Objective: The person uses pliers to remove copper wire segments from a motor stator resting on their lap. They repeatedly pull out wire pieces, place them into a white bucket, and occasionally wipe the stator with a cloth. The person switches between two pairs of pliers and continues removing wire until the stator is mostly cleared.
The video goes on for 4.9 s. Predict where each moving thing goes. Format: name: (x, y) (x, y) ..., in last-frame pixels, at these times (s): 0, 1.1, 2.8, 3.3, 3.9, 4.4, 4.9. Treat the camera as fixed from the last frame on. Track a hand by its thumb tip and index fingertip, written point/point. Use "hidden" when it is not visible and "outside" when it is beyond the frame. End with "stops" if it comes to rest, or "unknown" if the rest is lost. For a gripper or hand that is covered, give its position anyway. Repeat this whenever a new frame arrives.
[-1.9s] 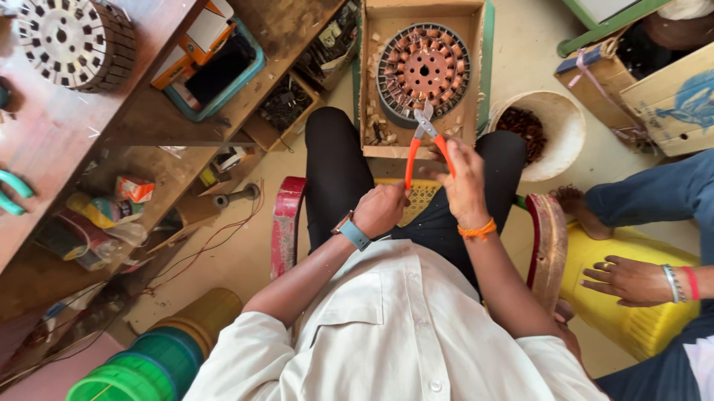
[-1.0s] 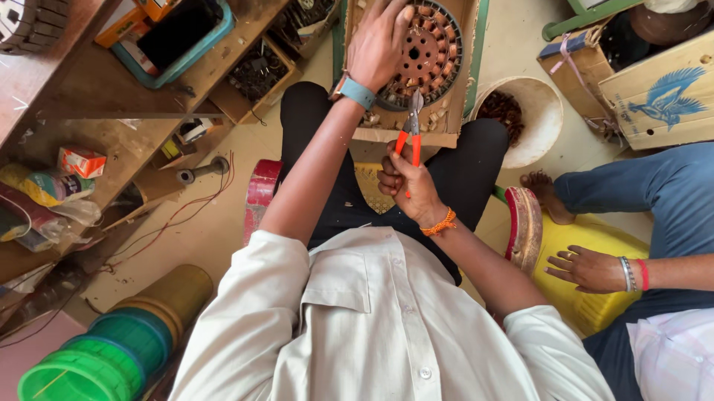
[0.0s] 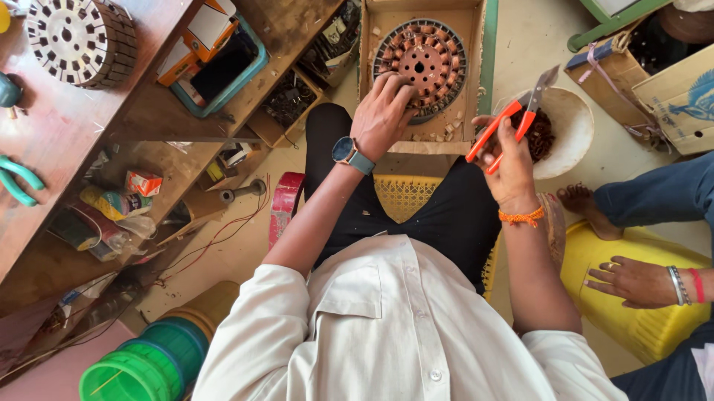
orange-handled cutting pliers: (520, 115) (480, 102) (423, 139) (421, 132) (427, 131) (430, 130) (439, 134)
left hand: (413, 113)/(414, 91) (453, 120)/(468, 123) unknown
right hand: (508, 118)/(480, 122) (496, 105)/(478, 121) (443, 147)/(431, 154) (434, 148)/(436, 135) (449, 142)/(447, 120) (445, 139)/(446, 118) (463, 146)/(454, 129)

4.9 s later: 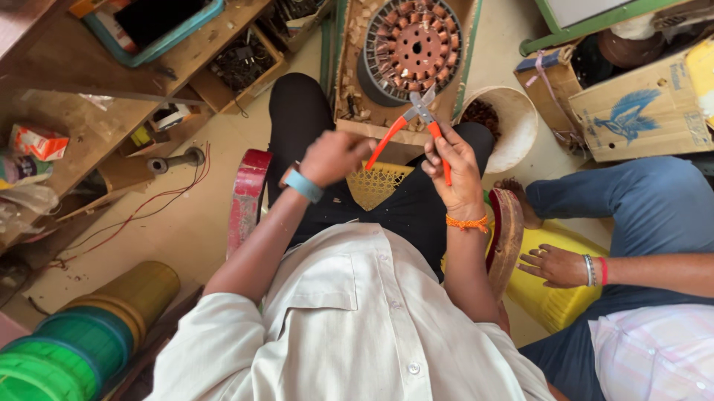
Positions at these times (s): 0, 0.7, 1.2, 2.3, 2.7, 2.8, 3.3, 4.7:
orange-handled cutting pliers: (417, 124) (417, 127) (414, 133) (530, 134) (516, 129) (515, 136) (498, 135) (506, 126)
motor stator with copper windings: (414, 50) (414, 50) (418, 54) (412, 43) (412, 41) (411, 41) (412, 35) (414, 30)
left hand: (371, 145)/(368, 152) (398, 170)/(385, 171) (409, 15)/outside outside outside outside outside outside
right hand: (440, 139)/(432, 120) (434, 128)/(391, 145) (401, 147)/(395, 153) (533, 124)/(520, 123) (512, 118)/(506, 118) (515, 116)/(509, 118) (525, 102)/(525, 102) (519, 97)/(512, 102)

